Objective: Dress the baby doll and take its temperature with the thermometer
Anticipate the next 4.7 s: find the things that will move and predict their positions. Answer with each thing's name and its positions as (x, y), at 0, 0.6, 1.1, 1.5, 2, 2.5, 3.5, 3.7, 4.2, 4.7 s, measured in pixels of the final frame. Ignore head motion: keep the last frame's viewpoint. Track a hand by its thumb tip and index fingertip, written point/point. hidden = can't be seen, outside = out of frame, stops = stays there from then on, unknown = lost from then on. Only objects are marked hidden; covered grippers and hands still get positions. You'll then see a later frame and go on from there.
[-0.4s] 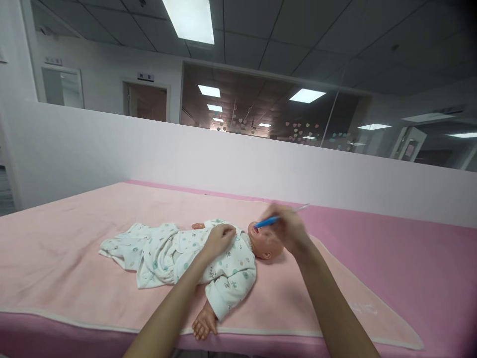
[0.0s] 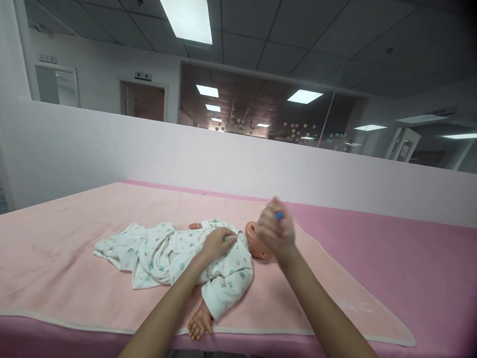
thermometer with blue tip: (279, 214) (274, 283) (280, 286) stops
left hand: (235, 237)/(238, 238) (235, 237)/(239, 237) (234, 237)/(239, 238) (232, 236)/(237, 236) (233, 234)/(236, 237) (229, 237)/(236, 237) (231, 236)/(237, 236) (234, 235)/(237, 238) (219, 238)/(219, 243) (219, 236)/(220, 240)
right hand: (258, 205)/(257, 225) (264, 276)/(256, 276) (280, 269)/(264, 253) (237, 234)/(228, 227) (236, 239)/(230, 229) (236, 240)/(229, 230) (236, 239)/(228, 232) (237, 240)/(228, 231) (234, 241)/(226, 233) (220, 243)/(219, 242)

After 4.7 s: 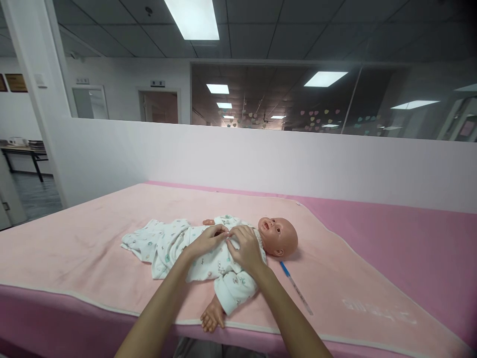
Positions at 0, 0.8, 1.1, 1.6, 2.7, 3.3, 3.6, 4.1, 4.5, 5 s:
thermometer with blue tip: (295, 286) (295, 286) (295, 286) (295, 286) (295, 286) (295, 286) (297, 289) (285, 257) (242, 222) hidden
left hand: (229, 232)/(231, 237) (229, 239)/(230, 238) (223, 234)/(225, 237) (209, 240)/(210, 246) (209, 241)/(209, 233) (237, 220)/(239, 220) (246, 239)/(247, 235) (236, 219)/(235, 228) (239, 221)/(238, 229) (231, 212)/(231, 212)
right hand: (231, 240)/(230, 239) (232, 238)/(229, 236) (235, 239)/(229, 236) (211, 248)/(211, 246) (212, 243)/(212, 242) (300, 286)/(304, 286) (301, 298)/(304, 303) (294, 268)/(293, 269) (247, 222)/(244, 226) (244, 229)/(240, 233)

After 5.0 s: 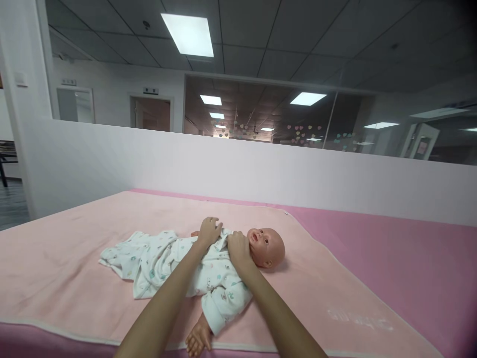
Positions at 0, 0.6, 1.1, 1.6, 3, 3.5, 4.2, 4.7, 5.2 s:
left hand: (220, 222)/(220, 222) (228, 234)/(218, 239) (226, 233)/(217, 239) (225, 234)/(216, 240) (225, 233)/(216, 239) (224, 234)/(224, 225) (226, 229)/(227, 238) (228, 229)/(229, 235) (226, 229)/(228, 233)
right hand: (234, 240)/(230, 243) (266, 222)/(263, 220) (274, 228)/(272, 233) (273, 229)/(264, 233) (274, 230)/(268, 234) (274, 226)/(268, 231) (233, 249)/(226, 250) (232, 238)/(228, 240) (232, 235)/(232, 234)

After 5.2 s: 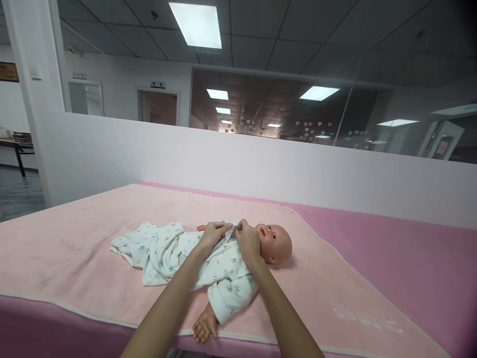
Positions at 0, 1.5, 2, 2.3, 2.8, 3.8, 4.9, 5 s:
thermometer with blue tip: (234, 228) (242, 224) (240, 220) (234, 216) (234, 219) (300, 297) (290, 291) (290, 291)
left hand: (233, 224)/(234, 227) (239, 236)/(240, 234) (221, 213)/(223, 218) (217, 211)/(218, 213) (215, 211)/(216, 211) (241, 241)/(245, 239) (240, 245)/(247, 237) (241, 246)/(247, 238)
right hand: (238, 230)/(237, 229) (264, 213)/(265, 209) (259, 222)/(261, 218) (254, 224)/(252, 219) (253, 226)/(250, 221) (315, 316)/(307, 310) (245, 248)/(239, 239) (247, 247)/(241, 239)

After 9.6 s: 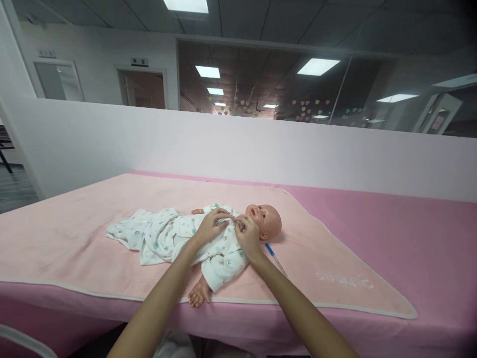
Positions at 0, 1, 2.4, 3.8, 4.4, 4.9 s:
left hand: (229, 221)/(236, 218) (225, 223)/(233, 221) (215, 229)/(218, 221) (215, 229)/(217, 224) stops
right hand: (239, 224)/(232, 223) (236, 231)/(233, 226) (223, 228)/(218, 226) (220, 223)/(217, 225) (220, 224)/(217, 226) (220, 227)/(218, 227)

